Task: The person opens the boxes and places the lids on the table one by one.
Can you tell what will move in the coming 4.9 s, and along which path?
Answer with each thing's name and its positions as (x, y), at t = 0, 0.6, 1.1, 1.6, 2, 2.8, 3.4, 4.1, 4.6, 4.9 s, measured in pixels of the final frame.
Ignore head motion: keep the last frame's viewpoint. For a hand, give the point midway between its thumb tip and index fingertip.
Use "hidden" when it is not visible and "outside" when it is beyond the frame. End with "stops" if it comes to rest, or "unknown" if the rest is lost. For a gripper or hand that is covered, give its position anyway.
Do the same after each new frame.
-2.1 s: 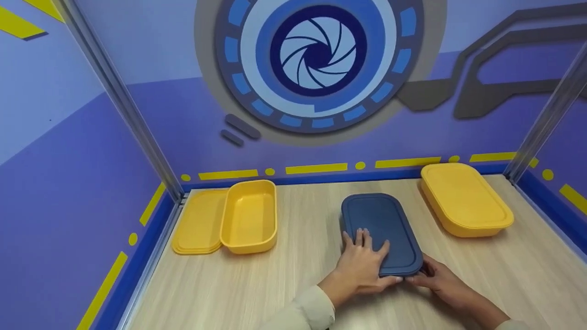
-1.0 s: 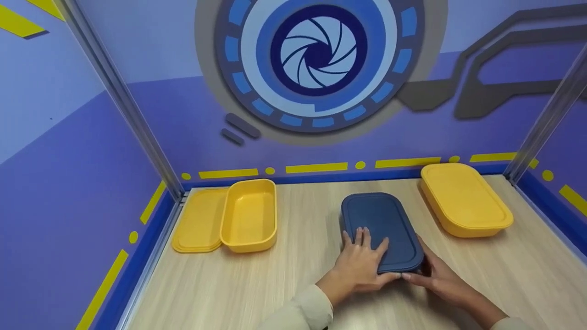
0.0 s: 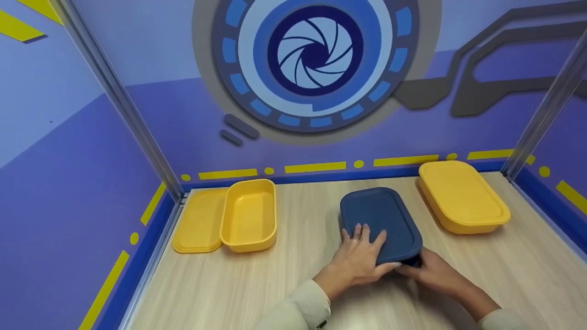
dark blue lid: (381, 225) (378, 223) (375, 218) (359, 207) (347, 204) (340, 206) (336, 209) (328, 215) (321, 219) (318, 222)
left hand: (396, 249) (393, 247) (388, 241) (369, 230) (353, 226) (342, 227) (333, 225) (322, 226) (314, 234) (310, 242)

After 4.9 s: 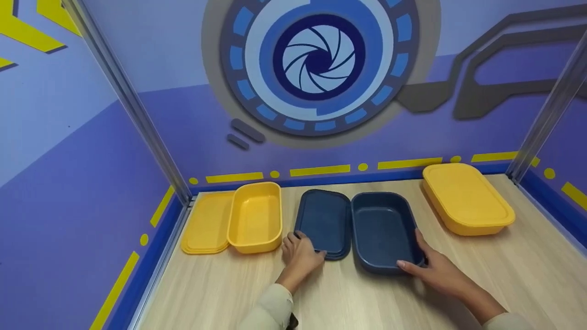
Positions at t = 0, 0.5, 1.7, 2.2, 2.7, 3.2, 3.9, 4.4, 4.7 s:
dark blue lid: (323, 224) (319, 224) (312, 221) (308, 220) (307, 219) (303, 220) stops
dark blue box base: (385, 232) (384, 232) hidden (378, 227) (366, 221) (355, 215) stops
left hand: (315, 243) (312, 249) (317, 247) (314, 244) (314, 247) (320, 254) (325, 258) (317, 252) (317, 253)

